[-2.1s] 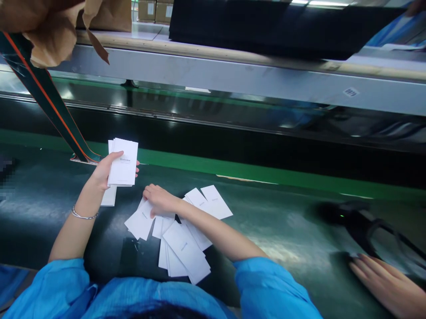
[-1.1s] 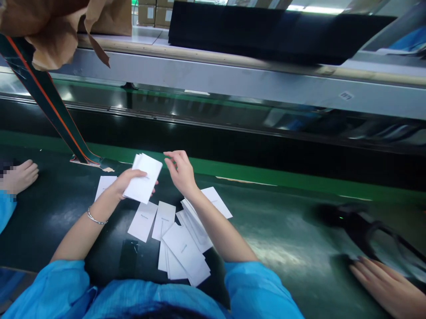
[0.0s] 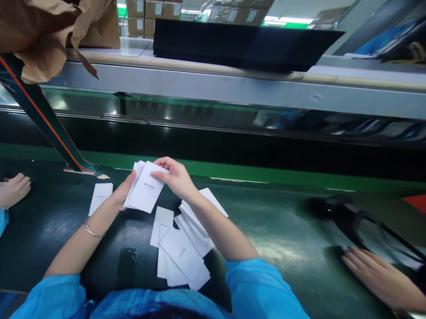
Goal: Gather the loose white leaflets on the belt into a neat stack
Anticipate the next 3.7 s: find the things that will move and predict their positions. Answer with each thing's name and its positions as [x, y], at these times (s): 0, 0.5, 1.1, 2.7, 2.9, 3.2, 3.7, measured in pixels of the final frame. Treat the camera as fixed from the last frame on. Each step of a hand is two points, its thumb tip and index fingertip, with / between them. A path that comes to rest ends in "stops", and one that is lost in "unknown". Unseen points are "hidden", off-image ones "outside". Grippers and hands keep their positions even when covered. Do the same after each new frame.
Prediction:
stack of white leaflets: [141, 187] [138, 183] [131, 178] [105, 200] [105, 203] [122, 191] [142, 192]
left hand: [137, 170]/[155, 174] [143, 176]/[149, 179] [134, 169]/[142, 172] unknown
right hand: [151, 172]/[153, 166] [160, 173]/[161, 170] [169, 215]/[161, 205] [109, 201]/[106, 195] [109, 202]/[107, 193] [118, 201]/[121, 184] [141, 201]/[143, 188]

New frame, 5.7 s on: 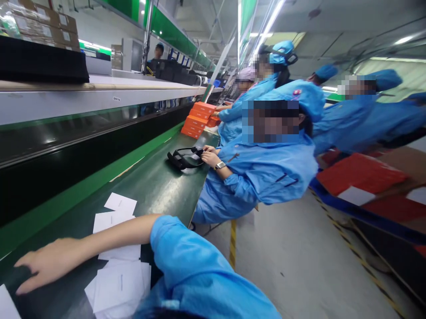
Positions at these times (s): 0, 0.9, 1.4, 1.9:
fanned stack of white leaflets: hidden [103, 221] [63, 248] [28, 280]
right hand: [32, 283]/[29, 269] [110, 224]/[109, 213] [68, 234]/[73, 230] [115, 228]/[108, 207]

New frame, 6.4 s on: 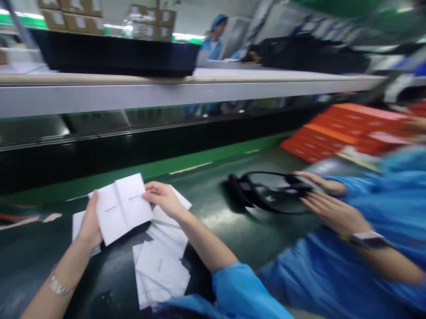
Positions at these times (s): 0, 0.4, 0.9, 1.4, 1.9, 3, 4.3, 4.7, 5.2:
fanned stack of white leaflets: [111, 214] [110, 211] [112, 208] [119, 215] [112, 213] [107, 208] [116, 213] [92, 202] [95, 203]
white leaflet: [134, 200] [132, 199] [138, 192] [122, 212] [157, 176] hidden hidden hidden hidden
white leaflet: hidden hidden hidden hidden [160, 214] [173, 205] [126, 207] [97, 198] hidden
left hand: [97, 192]/[112, 190] [94, 189]/[119, 189] [96, 189]/[121, 190] [124, 203]/[124, 199] [100, 190]/[124, 194] [111, 198]/[117, 192] [128, 203]/[127, 197] [94, 194]/[99, 187] [99, 196]/[100, 184]
right hand: [141, 196]/[141, 192] [138, 195]/[139, 192] [144, 190]/[145, 187] [128, 207]/[129, 204] [160, 178]/[161, 175] [173, 200]/[177, 198] [133, 205]/[140, 202] [173, 211]/[174, 197] [177, 233]/[173, 211]

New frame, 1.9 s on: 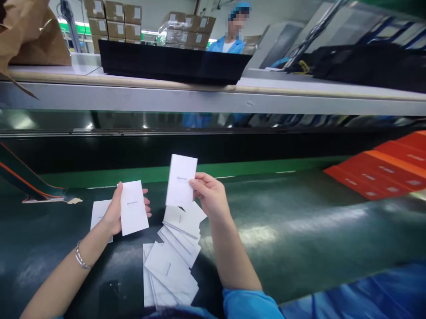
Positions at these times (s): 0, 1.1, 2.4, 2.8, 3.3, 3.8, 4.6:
fanned stack of white leaflets: [133, 207] [129, 202] [136, 208] [117, 193] [119, 194] [120, 195] [130, 199]
white leaflet: [181, 219] [191, 212] [147, 204] [122, 190] hidden hidden hidden
white leaflet: hidden hidden hidden [188, 216] [188, 215] [195, 211] [160, 214]
left hand: [125, 184]/[146, 192] [134, 193]/[138, 189] [150, 201]/[148, 195] [121, 186]/[124, 181] [124, 188]/[124, 178] [124, 190]/[125, 179] [134, 194]/[138, 195]
right hand: [186, 183]/[185, 180] [192, 208]/[196, 207] [154, 204]/[159, 203] [190, 219]/[192, 205] [192, 243]/[189, 220] [207, 218]/[201, 220] [177, 207]/[178, 201]

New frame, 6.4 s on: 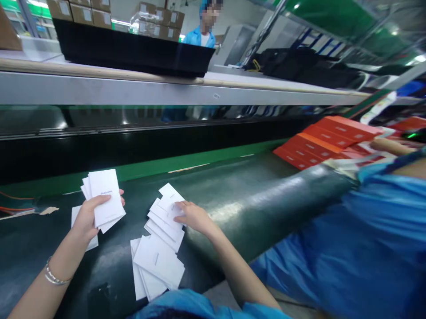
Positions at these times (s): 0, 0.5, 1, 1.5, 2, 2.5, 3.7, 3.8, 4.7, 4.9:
fanned stack of white leaflets: [104, 198] [108, 200] [114, 202] [114, 201] [104, 198] [105, 199] [125, 212] [124, 212] [118, 204] [117, 205]
white leaflet: [170, 208] [178, 204] [124, 197] [117, 199] [105, 195] hidden hidden hidden hidden hidden
white leaflet: hidden hidden hidden hidden [164, 213] [169, 212] [129, 208] [128, 209] [119, 202] hidden
left hand: [114, 198]/[116, 187] [117, 198]/[118, 188] [116, 193]/[119, 187] [114, 193]/[122, 189] [104, 192]/[114, 186] [109, 195]/[116, 188] [119, 195]/[142, 204] [118, 196]/[142, 205] [117, 194]/[129, 194] [115, 194]/[130, 195]
right hand: [177, 218]/[175, 205] [181, 206]/[185, 205] [130, 198]/[134, 191] [130, 197]/[129, 191] [168, 220]/[171, 203] [170, 224]/[176, 209] [130, 187]/[123, 181] [127, 188]/[121, 183] [169, 223]/[174, 215] [174, 208]/[175, 204]

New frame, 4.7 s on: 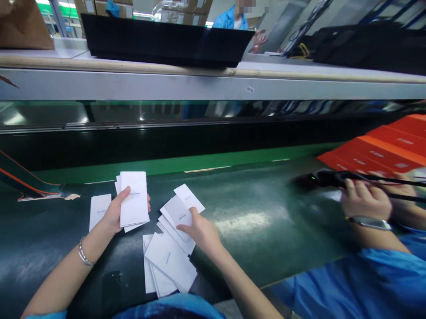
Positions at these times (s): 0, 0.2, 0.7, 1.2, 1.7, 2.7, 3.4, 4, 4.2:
fanned stack of white leaflets: [133, 199] [133, 200] [139, 207] [139, 206] [129, 199] [139, 208] [131, 198] stops
white leaflet: [178, 215] [183, 210] [144, 204] [139, 206] hidden hidden hidden hidden hidden
white leaflet: hidden hidden hidden [175, 218] [177, 217] [142, 206] [134, 196] hidden hidden
white leaflet: hidden hidden hidden hidden hidden hidden [178, 217] [188, 213] [173, 200]
left hand: [133, 189]/[144, 190] [131, 189]/[145, 192] [135, 194]/[154, 200] [143, 201]/[153, 204] [133, 195]/[138, 185] [136, 192]/[155, 200] [136, 193]/[142, 190] stops
right hand: [183, 224]/[189, 216] [190, 210]/[191, 206] [144, 188]/[143, 182] [155, 179]/[161, 172] [181, 232]/[189, 223] [142, 195]/[139, 172] [184, 234]/[184, 218] [198, 218]/[193, 219] [187, 206]/[185, 206]

